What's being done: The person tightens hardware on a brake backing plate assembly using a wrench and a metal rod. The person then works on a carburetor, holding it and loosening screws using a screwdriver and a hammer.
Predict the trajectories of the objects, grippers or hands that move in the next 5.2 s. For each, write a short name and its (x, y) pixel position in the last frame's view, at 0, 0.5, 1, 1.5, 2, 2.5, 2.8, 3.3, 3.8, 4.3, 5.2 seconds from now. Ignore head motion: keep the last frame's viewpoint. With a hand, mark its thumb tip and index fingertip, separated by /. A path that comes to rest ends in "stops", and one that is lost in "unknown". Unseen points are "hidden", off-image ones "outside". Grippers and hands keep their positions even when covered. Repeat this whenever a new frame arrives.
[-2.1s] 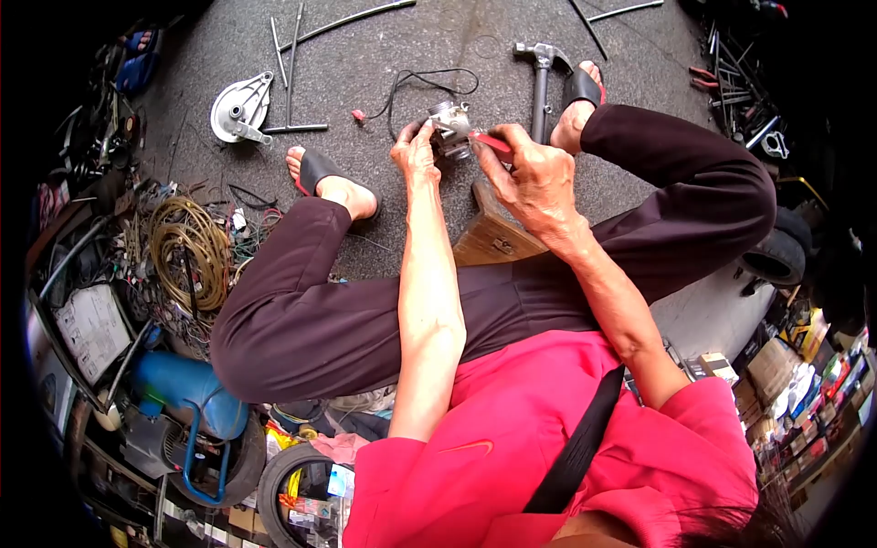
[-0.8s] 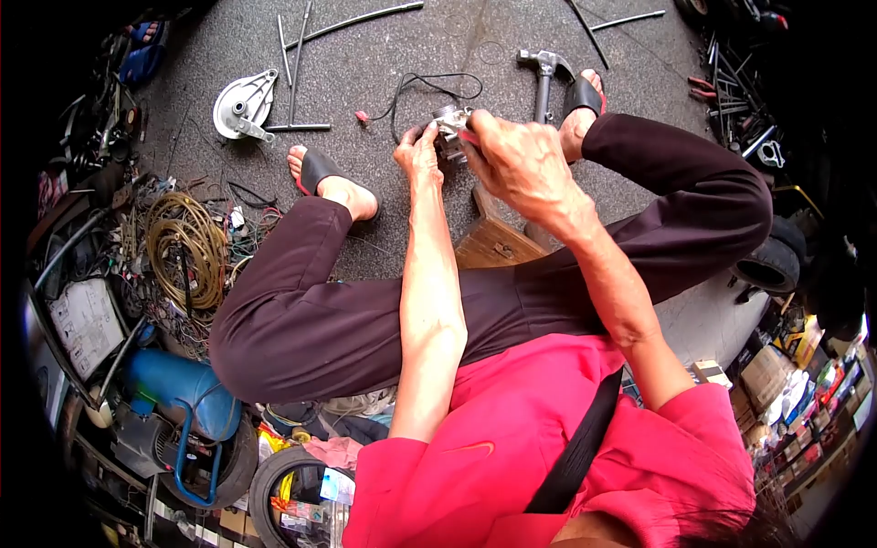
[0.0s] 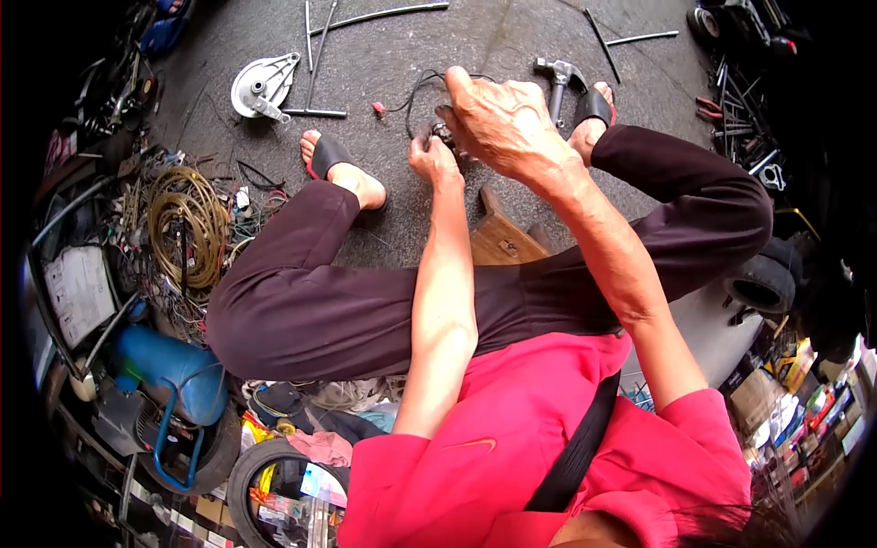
red-handled screwdriver: (444, 115) (448, 135) (447, 120) (446, 106) (470, 76) (453, 70) (437, 71) (450, 72) (452, 66) (464, 68) (468, 69)
claw hammer: (558, 93) (558, 93) (558, 93) (558, 93) (566, 109) (558, 109) (562, 50) (618, 92) (574, 147) (548, 75) (634, 42)
metal carburetor with black wire: (447, 138) (455, 134) (461, 145) (470, 133) stops
left hand: (434, 134)/(432, 125) (472, 144)/(473, 146) (448, 150)/(447, 145) (472, 104)/(458, 80) (489, 86)/(476, 69) (472, 70)/(456, 56) (462, 69)/(447, 60) (470, 74)/(456, 65) (467, 71)/(460, 61) (483, 76)/(469, 55) (494, 79)/(475, 59)
right hand: (446, 110)/(468, 96) (442, 127)/(470, 111) (446, 137)/(470, 116) (455, 114)/(473, 103) (555, 61)/(567, 73) (550, 91)/(564, 94) (549, 39)/(557, 36) (581, 55)/(595, 43) (548, 114)/(563, 110) (510, 72)/(524, 39) (569, 3)/outside

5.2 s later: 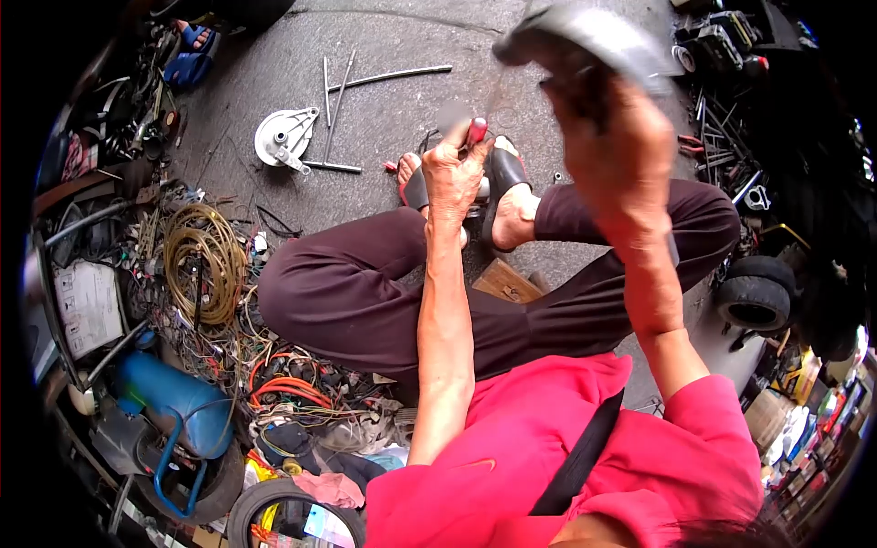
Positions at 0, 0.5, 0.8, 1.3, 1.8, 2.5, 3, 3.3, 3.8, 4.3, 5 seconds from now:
red-handled screwdriver: (474, 134) (475, 134) (465, 147) (459, 140) (448, 158) (463, 154) (482, 156) (488, 155) (487, 152) (478, 151) (477, 154)
claw hammer: (603, 110) (618, 93) (545, 154) (607, 232) (610, 228) (605, 240) (613, 219) (634, 201) (668, 167) (657, 164) (575, 117)
left hand: (496, 143)/(480, 126) (491, 141)/(475, 122) (491, 142)/(480, 128) (495, 124)/(477, 150) (463, 129)/(465, 155) (483, 162)/(474, 152) (497, 162)/(485, 156) (500, 161)/(489, 154) (495, 160)/(487, 148) (492, 157)/(481, 148) (489, 159)/(474, 148)
right hand: (553, 88)/(571, 61) (552, 71)/(576, 40) (511, 148)/(524, 118) (581, 202)/(582, 187) (582, 193)/(585, 177) (582, 205)/(584, 194) (584, 201)/(592, 182) (579, 176)/(600, 140) (607, 133)/(635, 96) (580, 136)/(610, 103) (525, 99)/(531, 83)

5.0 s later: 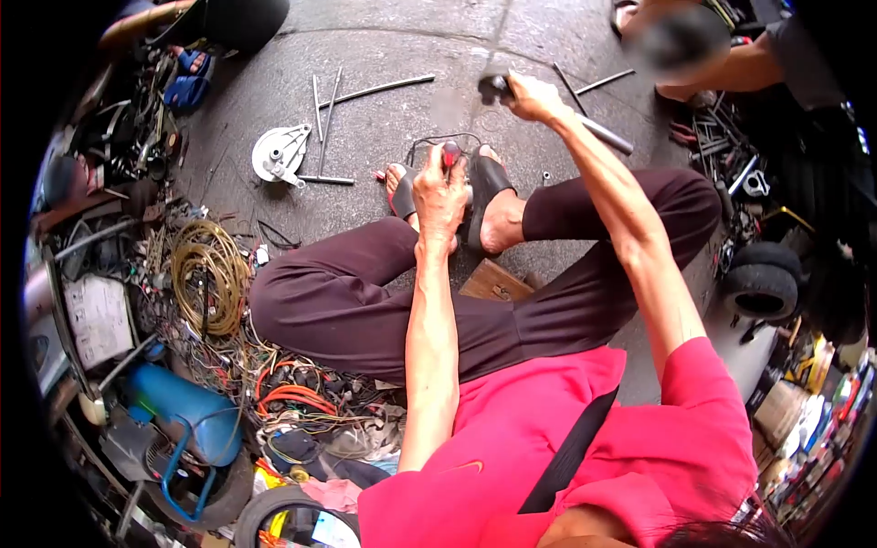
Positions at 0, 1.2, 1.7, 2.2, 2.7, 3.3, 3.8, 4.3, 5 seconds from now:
red-handled screwdriver: (449, 156) (451, 147) (402, 169) (454, 170) (459, 178) (456, 166) (440, 169) (419, 179) hidden
claw hammer: (551, 112) (518, 122) stops
left hand: (462, 160)/(447, 150) (474, 144)/(466, 158) (404, 165)/(425, 176) (467, 160)/(453, 160) (450, 171)/(463, 166) (458, 169)/(468, 152) (432, 159)/(446, 160) (434, 166)/(456, 173) (456, 152)/(439, 144)
right hand: (501, 100)/(507, 84) (436, 111)/(443, 144) (389, 164)/(399, 170) (443, 178)/(457, 167) (444, 166)/(464, 173) (448, 179)/(465, 170) (448, 183)/(458, 176) (398, 159)/(416, 185) (429, 159)/(439, 174)

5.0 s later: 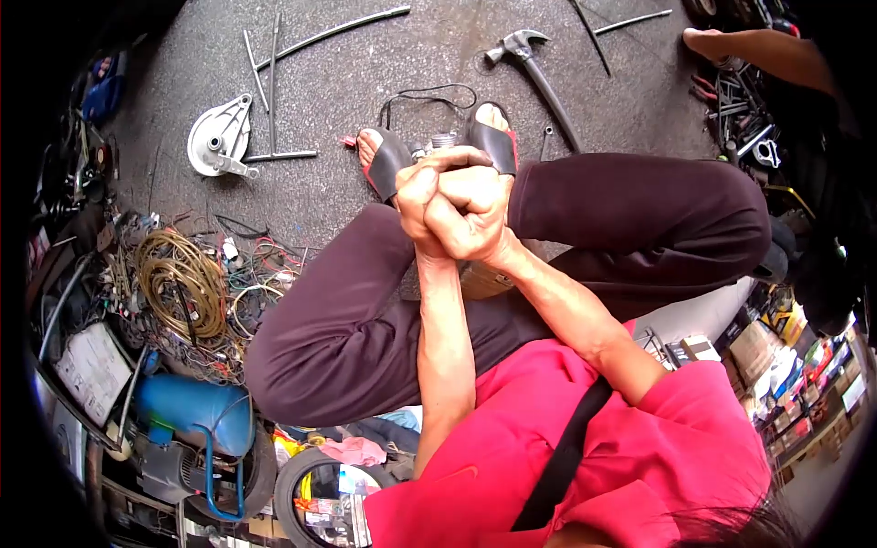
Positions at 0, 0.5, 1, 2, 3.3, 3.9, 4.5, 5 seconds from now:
red-handled screwdriver: hidden hidden (389, 186) (431, 215) (532, 204) (530, 196) (487, 197) (472, 191)
metal carburetor with black wire: (438, 147) (438, 147) (441, 151) (445, 159) (444, 167) (439, 164) (437, 167) (434, 176)
left hand: (468, 180)/(442, 167) (404, 196)/(385, 185) (373, 193)/(389, 172) (450, 183)/(446, 179) (449, 183)/(446, 184) (467, 161)/(459, 149) (481, 166)/(474, 154) (536, 180)/(534, 161)
right hand: (429, 192)/(446, 212) (399, 220)/(430, 225) (380, 199)/(395, 210) (432, 211)/(429, 195) (531, 212)/(557, 199) (532, 198)/(552, 194) (481, 203)/(501, 193) (462, 225)/(473, 135)

